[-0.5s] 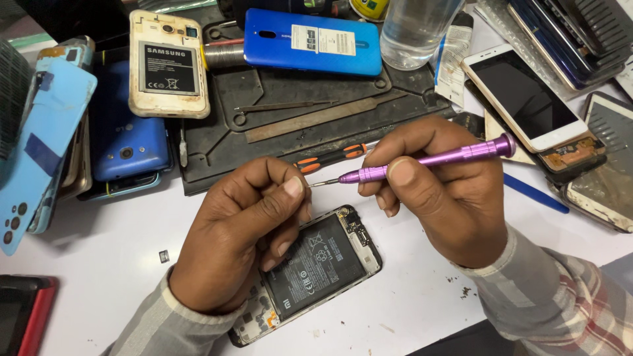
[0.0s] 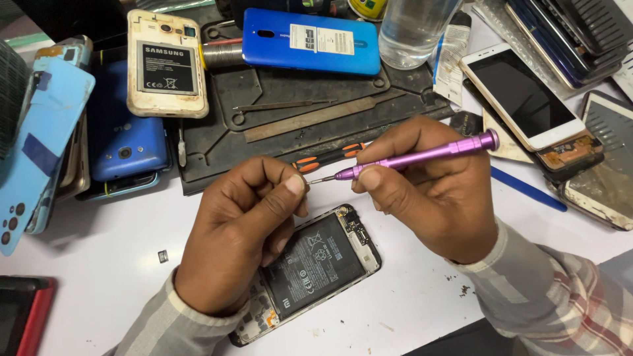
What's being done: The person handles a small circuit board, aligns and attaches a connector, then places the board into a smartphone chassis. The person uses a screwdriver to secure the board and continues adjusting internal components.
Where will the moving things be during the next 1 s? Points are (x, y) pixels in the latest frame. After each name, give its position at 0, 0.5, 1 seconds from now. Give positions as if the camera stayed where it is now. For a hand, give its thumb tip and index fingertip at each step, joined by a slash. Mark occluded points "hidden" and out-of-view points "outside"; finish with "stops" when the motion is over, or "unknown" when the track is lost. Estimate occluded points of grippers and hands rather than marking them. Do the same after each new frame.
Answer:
purple precision screwdriver: (410, 159) (400, 151) (398, 138)
left hand: (295, 184)/(300, 195) (294, 182)/(302, 193) (296, 186)/(309, 184)
right hand: (371, 178)/(373, 165) (370, 161)/(368, 161) (379, 140)/(369, 153)

